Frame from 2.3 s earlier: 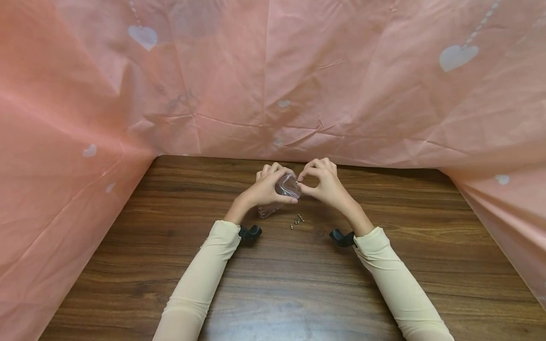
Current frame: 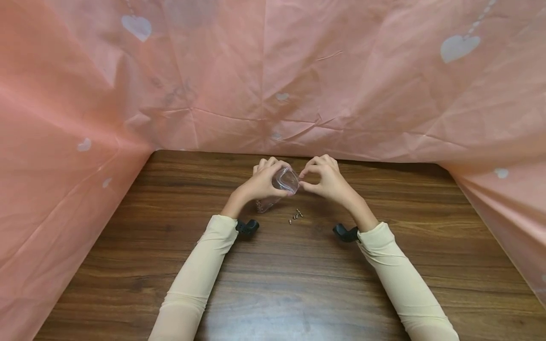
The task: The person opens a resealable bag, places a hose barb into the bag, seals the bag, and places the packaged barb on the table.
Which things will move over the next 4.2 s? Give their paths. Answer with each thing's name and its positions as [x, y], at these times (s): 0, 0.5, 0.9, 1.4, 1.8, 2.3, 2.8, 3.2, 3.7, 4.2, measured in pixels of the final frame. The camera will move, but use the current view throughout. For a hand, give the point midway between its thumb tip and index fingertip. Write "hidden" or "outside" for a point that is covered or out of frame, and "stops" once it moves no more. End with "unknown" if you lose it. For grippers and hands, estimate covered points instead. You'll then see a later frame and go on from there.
right hand: [305, 182] [309, 190] [310, 199] [308, 212] [307, 216] stops

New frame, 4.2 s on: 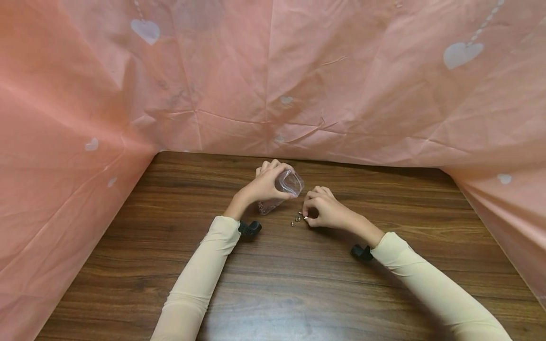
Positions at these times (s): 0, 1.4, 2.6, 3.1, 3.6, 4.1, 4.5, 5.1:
small metal hose barb: [305, 218] [306, 188] [301, 176] [300, 178] [296, 179] [296, 181] [296, 185] hidden
right hand: [313, 219] [313, 190] [307, 177] [306, 179] stops

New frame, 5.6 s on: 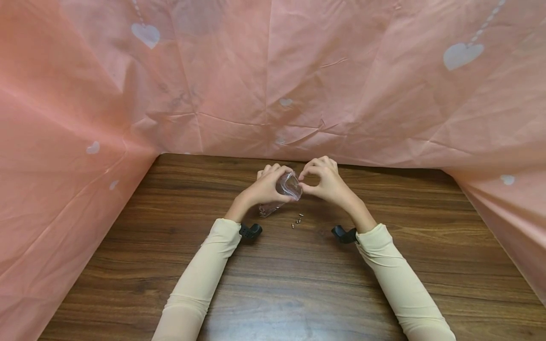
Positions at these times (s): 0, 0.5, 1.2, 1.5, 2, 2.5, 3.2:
right hand: [305, 183] [313, 188] [315, 207] [312, 212] [308, 216] stops

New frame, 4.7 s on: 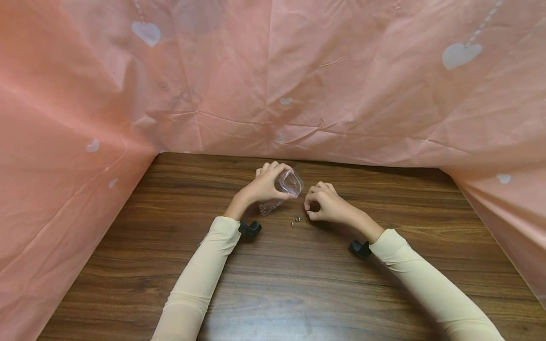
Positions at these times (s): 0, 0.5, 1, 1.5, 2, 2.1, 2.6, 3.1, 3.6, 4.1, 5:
small metal hose barb: [307, 211] [309, 203] [309, 193] [309, 183] [306, 178] [304, 176] [302, 177] [299, 179] stops
right hand: [314, 213] [314, 205] [316, 193] [314, 185] [312, 178] [311, 177] [308, 177] [304, 179] stops

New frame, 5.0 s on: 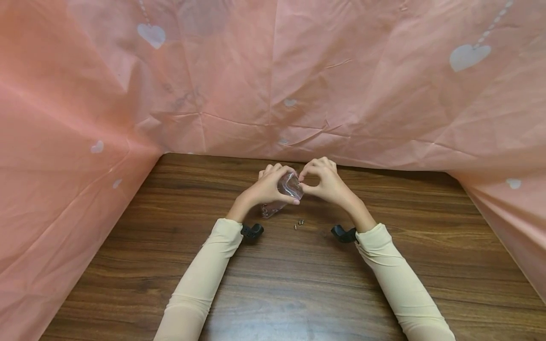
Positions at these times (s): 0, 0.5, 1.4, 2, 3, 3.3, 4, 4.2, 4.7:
right hand: [305, 184] [305, 184] [305, 184] [307, 183] [315, 185] [317, 190] [315, 207] [314, 210] [311, 218]

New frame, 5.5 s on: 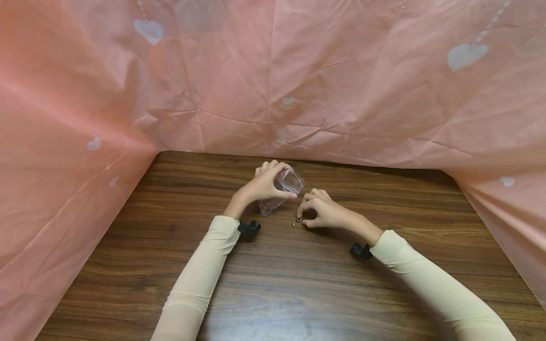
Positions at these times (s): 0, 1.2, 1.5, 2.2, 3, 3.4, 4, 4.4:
small metal hose barb: [300, 220] [302, 221] [302, 221] [304, 220] [308, 215] [309, 209] [309, 194] [306, 184]
right hand: [306, 221] [310, 222] [309, 222] [313, 222] [316, 216] [316, 210] [315, 195] [314, 185]

